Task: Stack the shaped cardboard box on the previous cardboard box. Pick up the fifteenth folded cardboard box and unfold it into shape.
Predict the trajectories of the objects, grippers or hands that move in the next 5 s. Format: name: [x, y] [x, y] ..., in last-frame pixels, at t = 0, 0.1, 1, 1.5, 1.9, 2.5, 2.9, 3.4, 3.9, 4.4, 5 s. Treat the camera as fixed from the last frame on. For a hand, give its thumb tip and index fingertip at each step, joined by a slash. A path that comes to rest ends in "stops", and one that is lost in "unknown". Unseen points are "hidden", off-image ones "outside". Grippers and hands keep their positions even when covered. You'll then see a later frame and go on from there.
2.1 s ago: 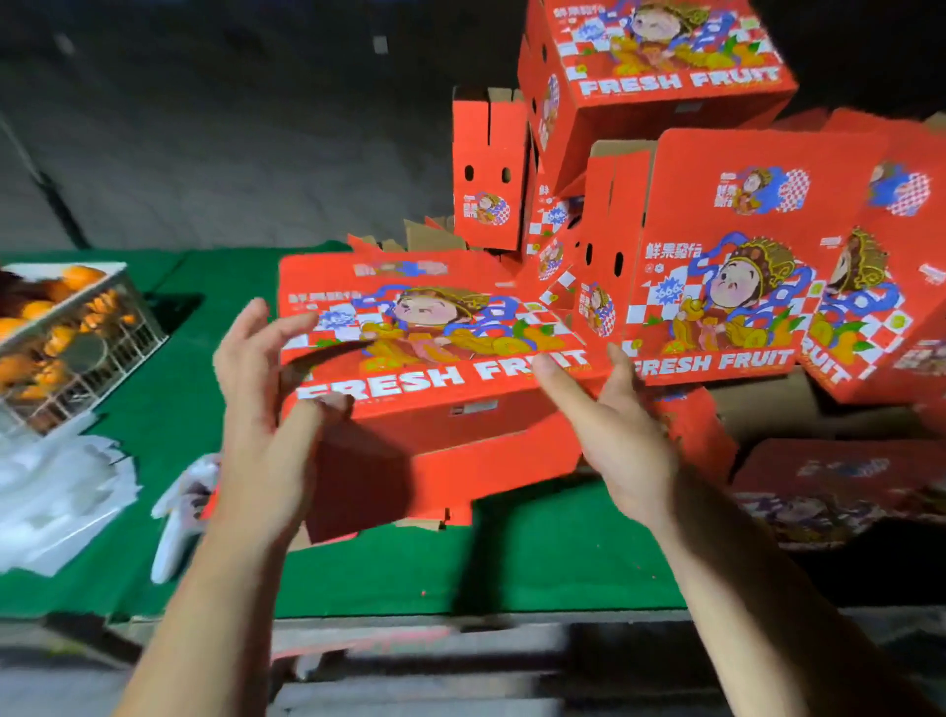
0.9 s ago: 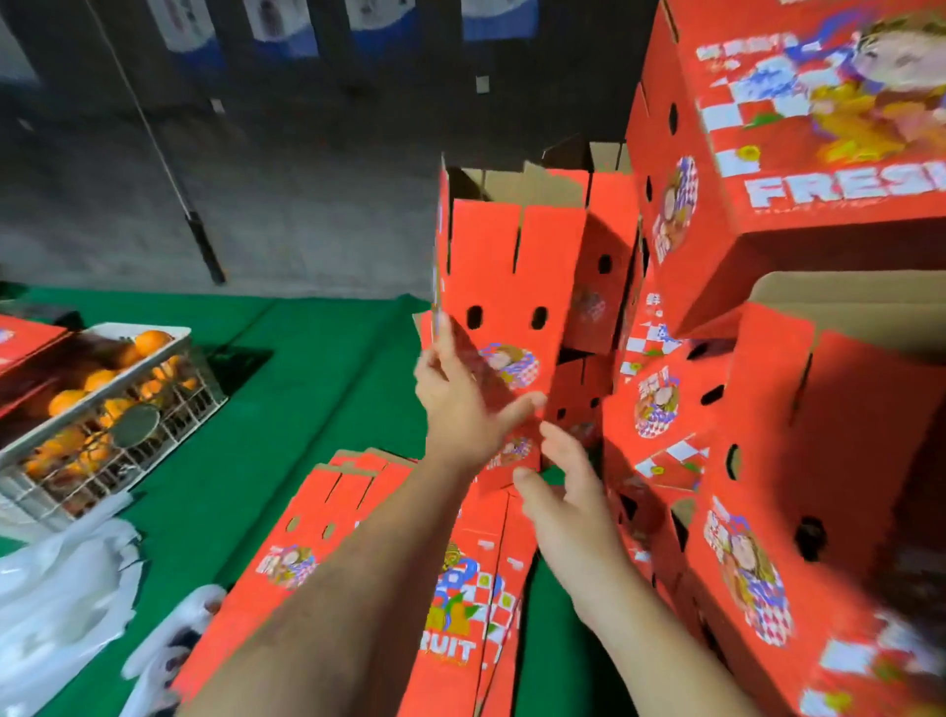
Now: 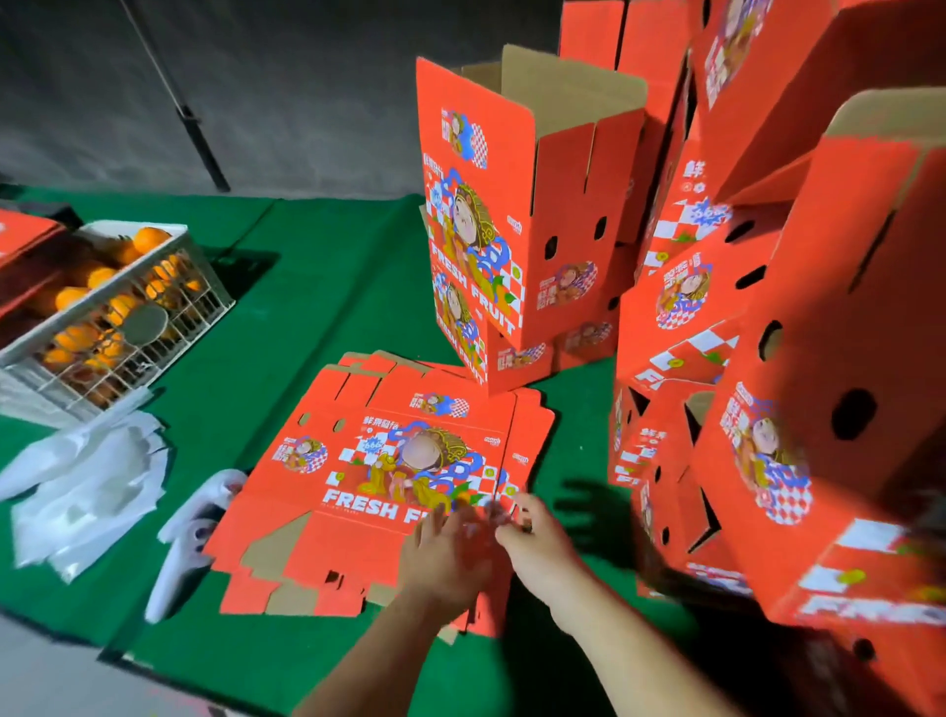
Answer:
red fresh fruit cardboard box: [392, 480] [392, 480] [401, 640] [484, 693] [509, 664] [456, 674] [530, 710] [524, 682] outside outside outside
left hand: [495, 558]/[480, 507] [468, 641]/[452, 534] outside/[431, 644] outside [449, 648]/[402, 712] [396, 664]/[388, 594] outside/[243, 583] [369, 713]/[323, 566] outside outside outside
right hand: [501, 532]/[497, 502] [500, 575]/[500, 544] outside/[566, 664] outside [625, 653]/[612, 637] outside outside outside outside outside outside/[845, 697]

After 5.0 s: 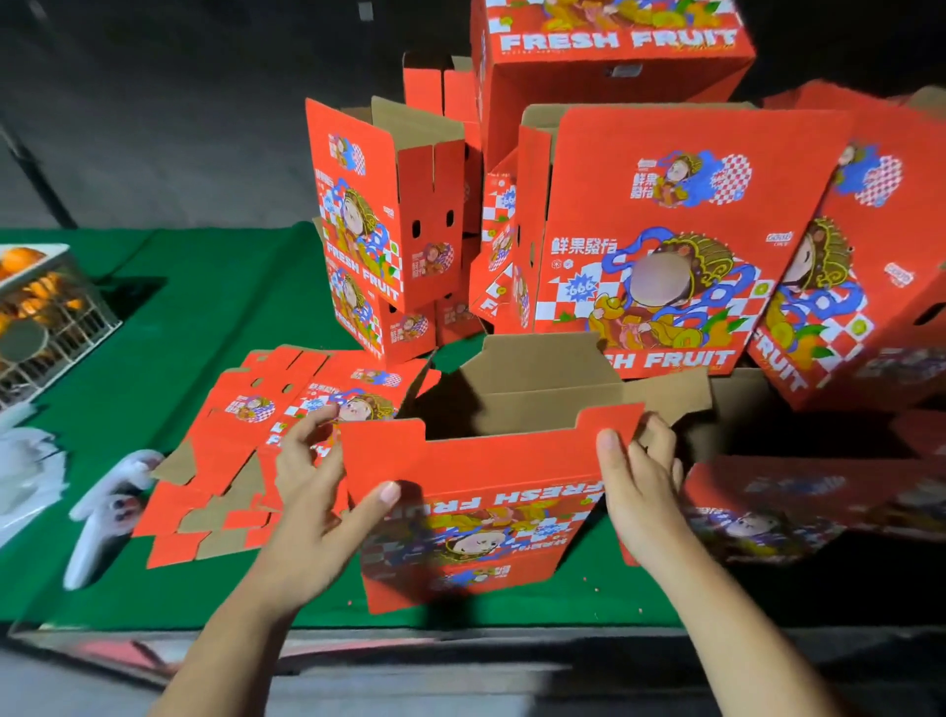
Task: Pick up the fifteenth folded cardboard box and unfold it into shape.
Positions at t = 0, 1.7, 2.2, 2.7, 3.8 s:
red fresh fruit cardboard box: [488, 473] [482, 482] [483, 494] [461, 535] [488, 536]
left hand: [394, 488]/[390, 459] [424, 417]/[393, 368] [431, 457]/[395, 391] [317, 440]/[318, 449] [433, 612]/[386, 524]
right hand: [608, 440]/[596, 437] [564, 395]/[556, 375] [526, 450]/[556, 407] [588, 420]/[593, 421] [627, 547]/[610, 527]

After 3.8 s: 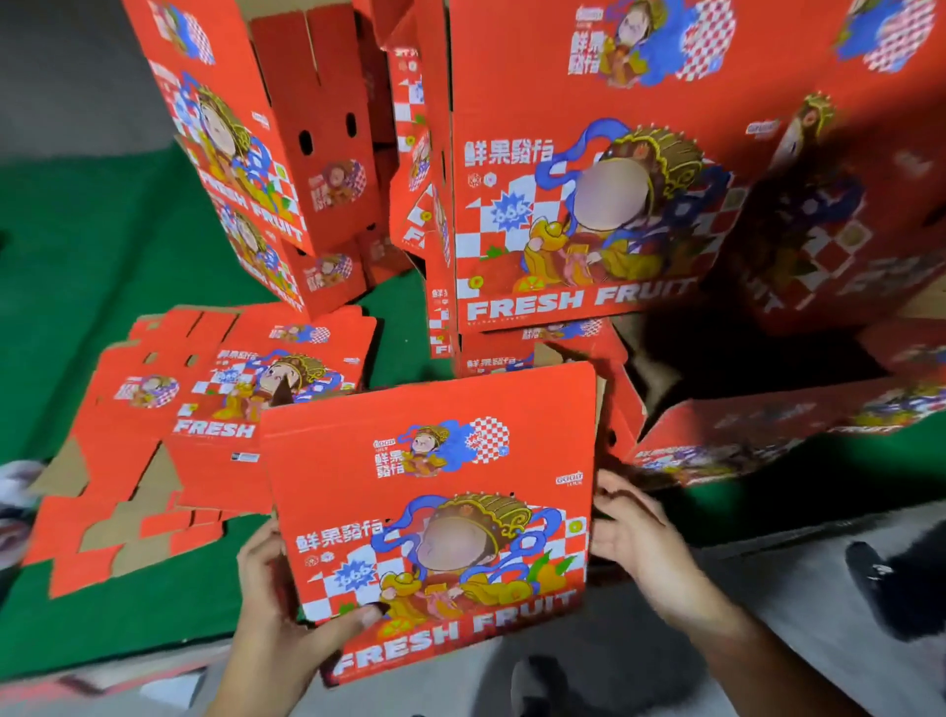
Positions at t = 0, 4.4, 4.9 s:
red fresh fruit cardboard box: [440, 517] outside outside
right hand: [592, 500]/[573, 478] [499, 160]/outside unknown

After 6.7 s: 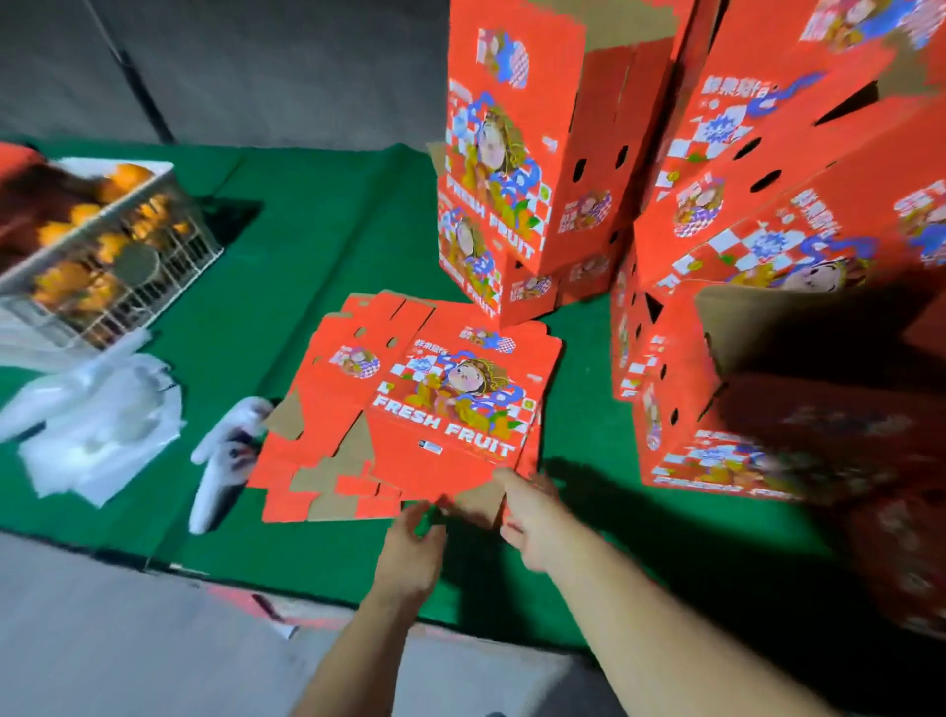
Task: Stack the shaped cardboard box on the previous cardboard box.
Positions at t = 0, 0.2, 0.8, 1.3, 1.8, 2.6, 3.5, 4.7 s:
red fresh fruit cardboard box: [421, 399] [406, 402] [414, 438] [468, 471] [497, 435] [547, 508] [573, 488] [564, 487]
left hand: [440, 526]/[434, 506] [417, 573]/[416, 551] [353, 541]/[293, 499] [341, 484]/[349, 453] [413, 491]/[400, 426] [346, 367]/[329, 374] [343, 348]/[342, 325] [498, 399]/[504, 343]
right hand: [490, 469]/[502, 468] [459, 482]/[505, 501] [554, 518]/[556, 506] [638, 513]/[644, 500] [647, 464]/[664, 400] [822, 390]/[785, 372] [721, 503]/[706, 452] [678, 460]/[699, 415]

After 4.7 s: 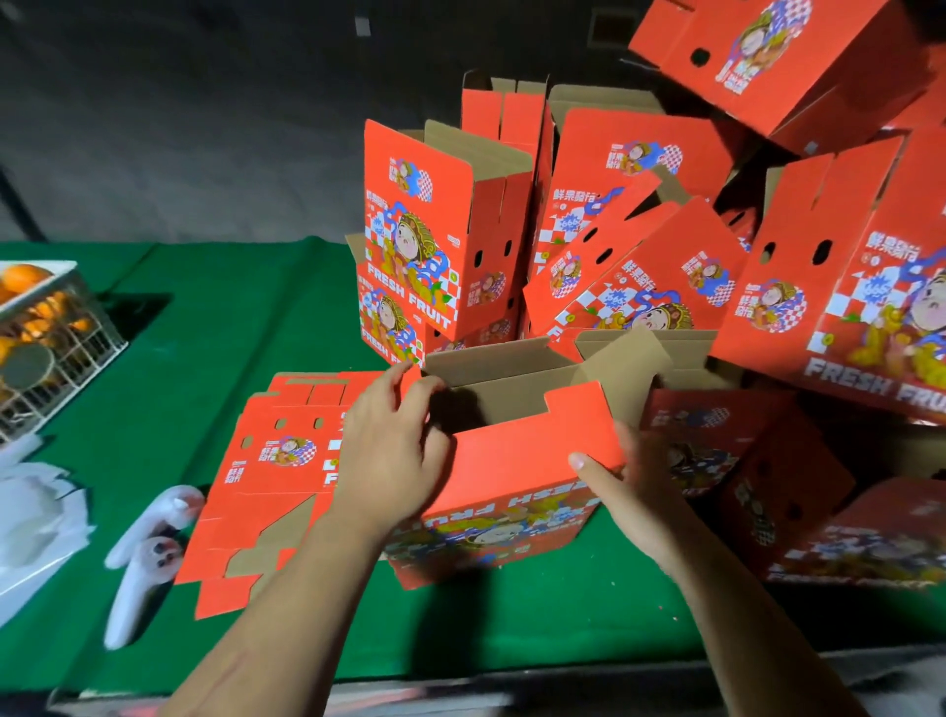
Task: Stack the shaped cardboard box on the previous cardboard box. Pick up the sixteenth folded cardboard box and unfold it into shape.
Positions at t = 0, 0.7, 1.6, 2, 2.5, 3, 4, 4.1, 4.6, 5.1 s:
red fresh fruit cardboard box: [495, 458] [476, 458] [478, 469] [488, 500] [476, 383] [623, 229] [693, 260] stops
red fresh fruit cardboard box: [281, 473] [281, 473] [281, 473] [281, 473] [281, 473] [281, 473] [281, 473] [281, 473] [315, 456] [303, 465]
left hand: [437, 433]/[436, 388] [432, 380]/[410, 335] [469, 394]/[436, 378] [401, 439]/[433, 454] [401, 417]/[415, 424] [536, 345]/[496, 276] [452, 526]/[449, 507] [434, 558]/[407, 537] [380, 591]/[350, 570] [354, 595]/[296, 590]
right hand: [578, 460]/[587, 425] [582, 464]/[630, 393] [507, 418]/[556, 363] [575, 379]/[575, 415] [611, 387]/[615, 330] [740, 344]/[785, 307] [479, 520]/[474, 480] [461, 551]/[464, 527] [417, 524]/[443, 547] [483, 551]/[485, 540]

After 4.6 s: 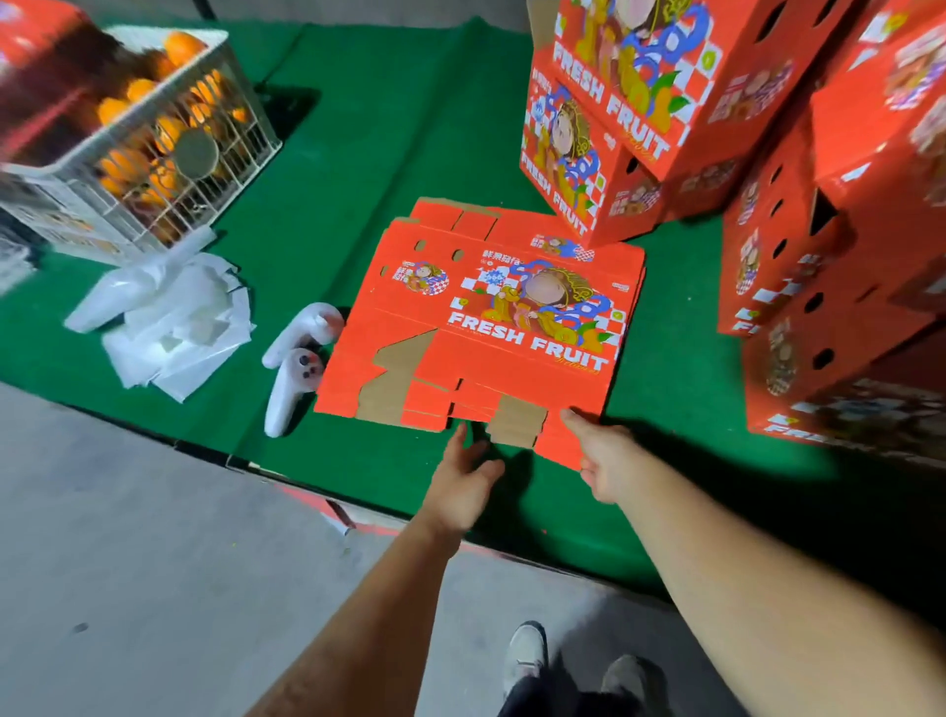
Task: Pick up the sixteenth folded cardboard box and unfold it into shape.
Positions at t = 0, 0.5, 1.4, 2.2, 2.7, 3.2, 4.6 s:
red fresh fruit cardboard box: [485, 333] [483, 351] hidden hidden hidden outside outside
left hand: [506, 465]/[477, 431] [478, 461]/[422, 436] [489, 463]/[495, 475] [594, 466]/[521, 329] [735, 561]/[639, 407] [606, 419]/[609, 356] [751, 422]/[630, 360]
right hand: [556, 405]/[579, 434] [634, 460]/[636, 447] [757, 491]/[824, 426] [734, 540]/[751, 433] [700, 585]/[708, 475] [780, 543]/[725, 511] [781, 519]/outside

